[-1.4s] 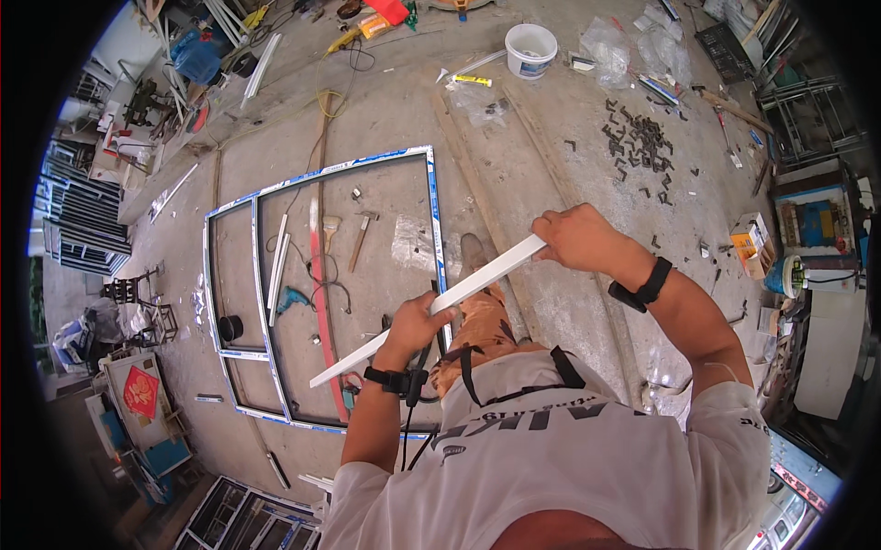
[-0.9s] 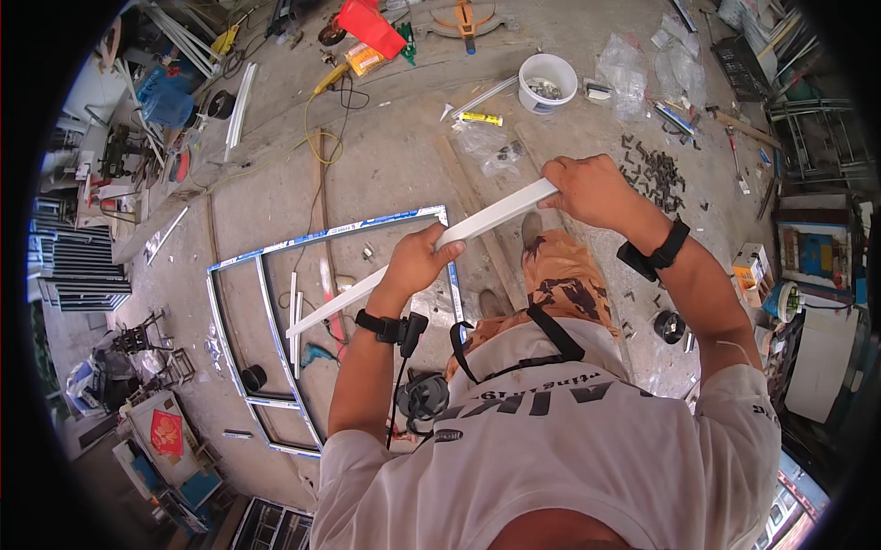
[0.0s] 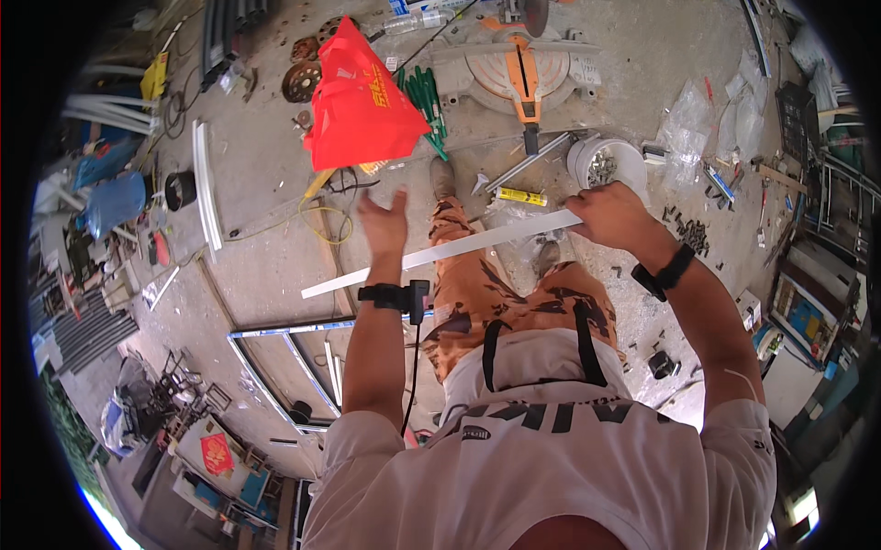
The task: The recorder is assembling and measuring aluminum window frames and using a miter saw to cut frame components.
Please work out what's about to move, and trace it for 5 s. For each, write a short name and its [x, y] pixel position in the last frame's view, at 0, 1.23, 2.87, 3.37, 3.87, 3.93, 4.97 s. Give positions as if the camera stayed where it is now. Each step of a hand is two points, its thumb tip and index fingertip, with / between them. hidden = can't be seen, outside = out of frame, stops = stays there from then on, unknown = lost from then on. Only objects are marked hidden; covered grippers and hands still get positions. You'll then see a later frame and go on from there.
long white aluminum strip: [440, 252] [401, 192] [391, 87] [427, 73] [435, 73] stops
red tote bag with yellow lettering: [358, 107] [335, 59] stops
orange and gray miter saw: [523, 66] [523, 66] [523, 66] [543, 64] [566, 63] [562, 63] hidden
left hand: [412, 185]/[376, 182] [308, 48]/[306, 47] [437, 86]/[417, 81] [461, 78]/[438, 68] [465, 80]/[431, 78] [465, 80]/[431, 77] [456, 80]/[425, 75]
right hand: [585, 231]/[590, 213] [527, 173]/[525, 155] unknown

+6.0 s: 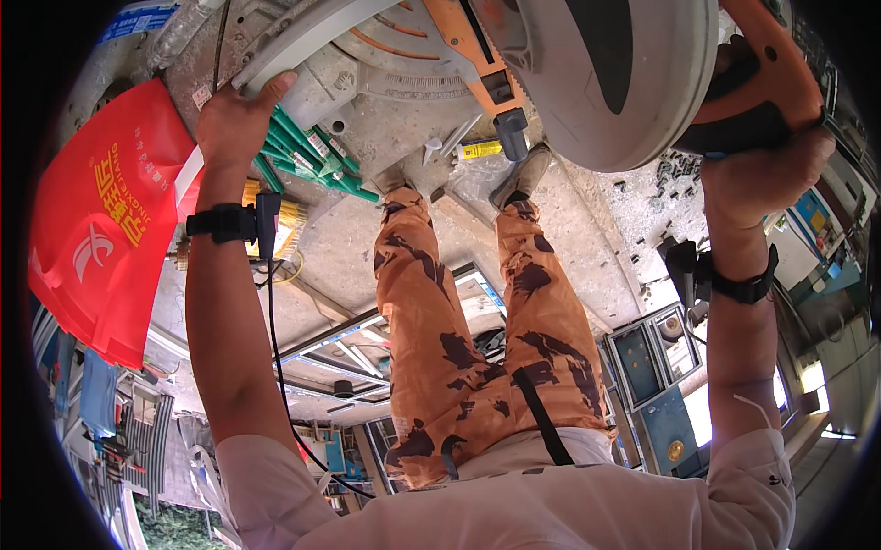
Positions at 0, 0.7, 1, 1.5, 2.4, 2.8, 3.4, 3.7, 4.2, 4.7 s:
orange and gray miter saw: hidden [559, 54] [570, 51] [573, 49] [563, 56] [553, 57] [545, 51] [525, 48] [530, 42] [530, 43]
left hand: [300, 79]/[243, 97] [301, 78]/[246, 96] [301, 77]/[254, 88] [300, 77]/[252, 92] [303, 78]/[248, 95] [301, 78]/[242, 97] [301, 76]/[256, 87] [299, 76]/[252, 89] [297, 76]/[253, 90] [300, 75]/[261, 77]

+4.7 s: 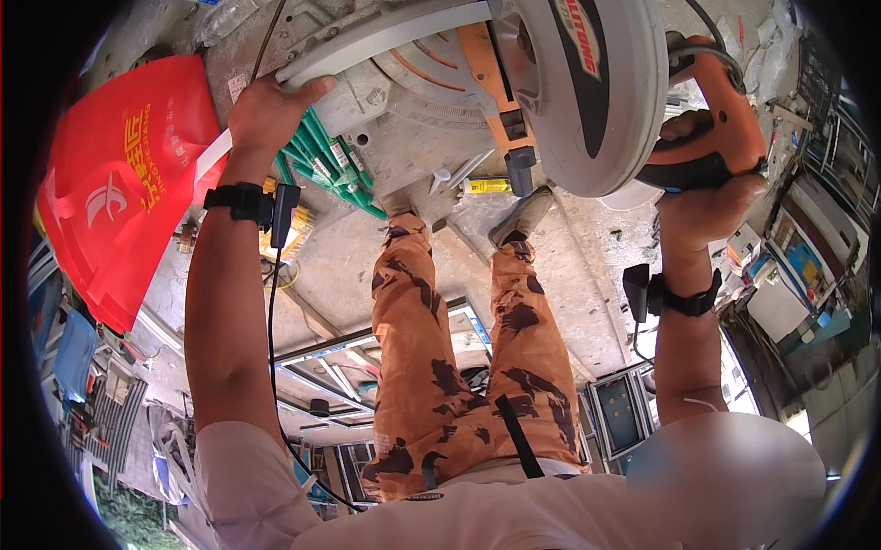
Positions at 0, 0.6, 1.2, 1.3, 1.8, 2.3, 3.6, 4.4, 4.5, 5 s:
long white aluminum strip: [292, 80] [292, 77] [292, 79] [290, 79] [287, 79] [288, 80] [290, 80] [253, 333] [252, 345] [312, 424]
orange and gray miter saw: [548, 85] [544, 81] [554, 83] [554, 82] [543, 83] [549, 84] [539, 83] [555, 27] [558, 23] hidden
left hand: [333, 84]/[295, 78] [335, 84]/[291, 83] [338, 82]/[292, 85] [337, 82]/[292, 83] [334, 84]/[287, 85] [334, 84]/[287, 90] [335, 86]/[286, 90] [290, 393]/[272, 353] [289, 407]/[270, 366] [351, 473]/[315, 461]
right hand: [771, 188]/[705, 104] [768, 182]/[702, 99] [793, 180]/[721, 99] [789, 180]/[719, 99] [752, 188]/[691, 105] [766, 189]/[705, 107] [738, 200]/[686, 111] unknown

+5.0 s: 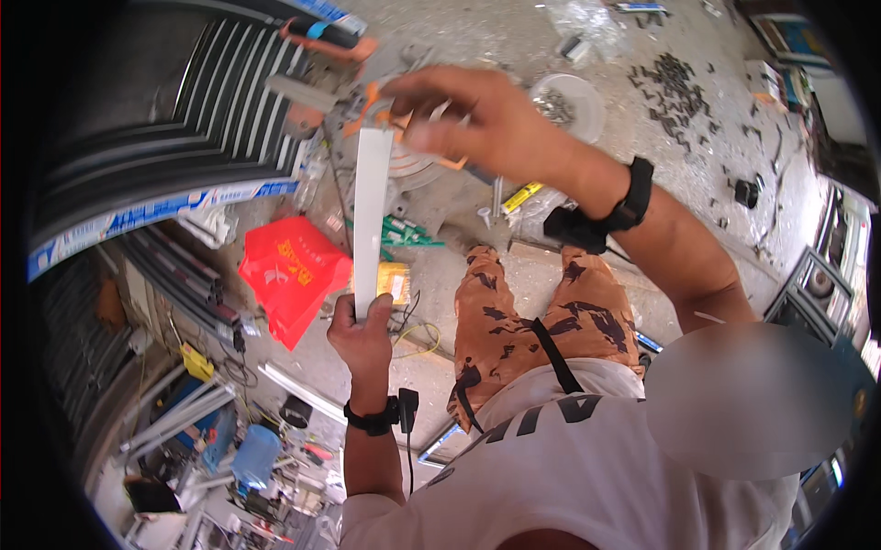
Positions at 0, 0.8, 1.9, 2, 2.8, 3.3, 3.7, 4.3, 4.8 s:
long white aluminum strip: [366, 261] [767, 237] [821, 327] [821, 333] [801, 399] [765, 431] [735, 429] stops
left hand: [390, 296]/[379, 298] [736, 252]/[732, 236] [829, 318]/[838, 318] [833, 326]/[838, 318] [805, 404]/[806, 398] [754, 432]/[753, 432] [731, 434]/[731, 432] [721, 427]/[724, 426] [725, 428]/[727, 429]
right hand: [420, 118]/[413, 94] [801, 245]/[795, 242] [777, 365]/[767, 369] [776, 370]/[767, 373] [733, 413]/[729, 414] [746, 425]/[745, 429] [722, 419]/[718, 422] [715, 412]/[710, 414] [718, 414]/[714, 416]

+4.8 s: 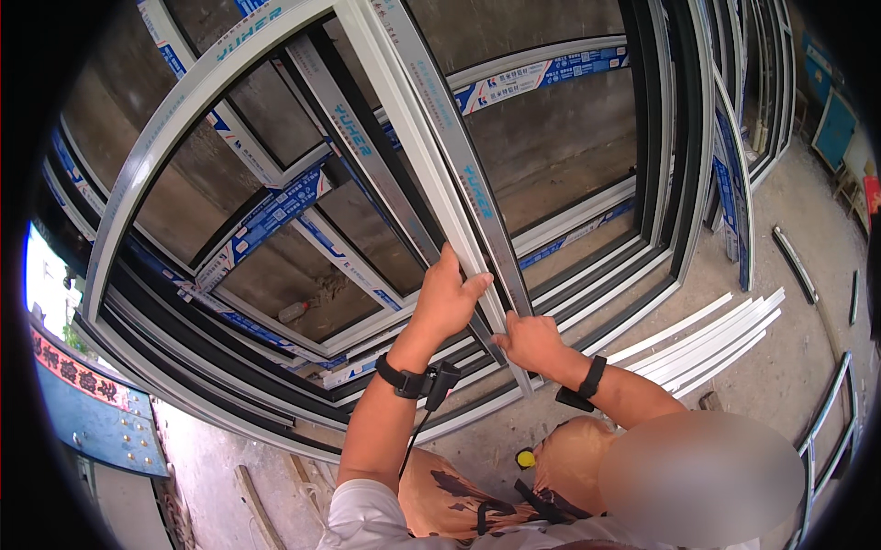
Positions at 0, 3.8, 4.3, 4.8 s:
long white aluminum strip: [440, 192] [489, 341] [501, 342] [453, 242]
right hand: [502, 338]/[521, 332] [539, 386]/[551, 366] [530, 386]/[548, 365] [548, 324]/[563, 282]

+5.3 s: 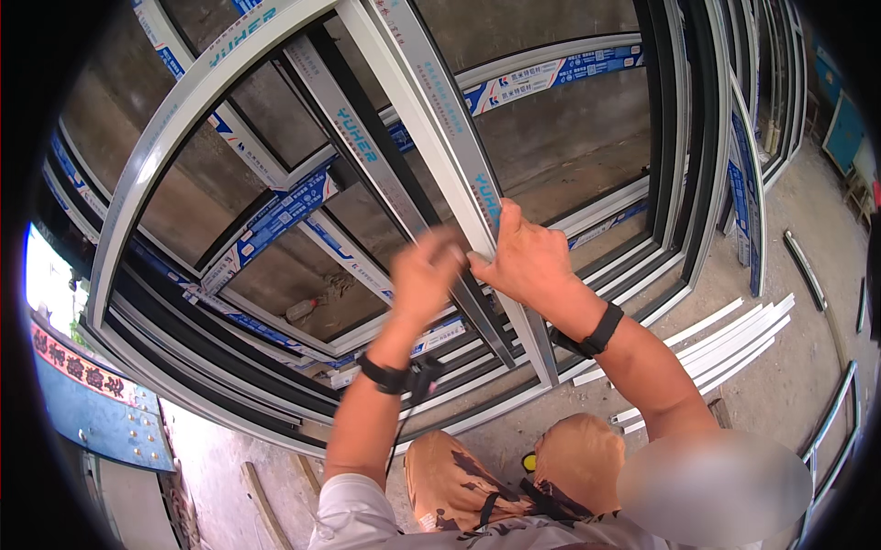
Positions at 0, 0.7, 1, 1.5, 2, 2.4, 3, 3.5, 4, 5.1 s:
long white aluminum strip: [452, 192] [453, 193] [455, 193] [458, 202] [458, 203] [460, 201] [458, 201] [461, 203] [458, 210] [506, 312]
left hand: [469, 259]/[465, 244] [410, 58]/[399, 66] [415, 56]/[395, 64] outside outside outside outside outside [453, 118]/[403, 118] [417, 176]/[409, 159]
right hand: [483, 257]/[514, 200] [478, 256]/[512, 207] [484, 256]/[514, 206] [486, 271]/[513, 218] [483, 270]/[512, 217] [487, 265]/[516, 215] [486, 266]/[516, 215] [487, 267]/[514, 215] [486, 277]/[513, 221] [504, 271]/[522, 239]

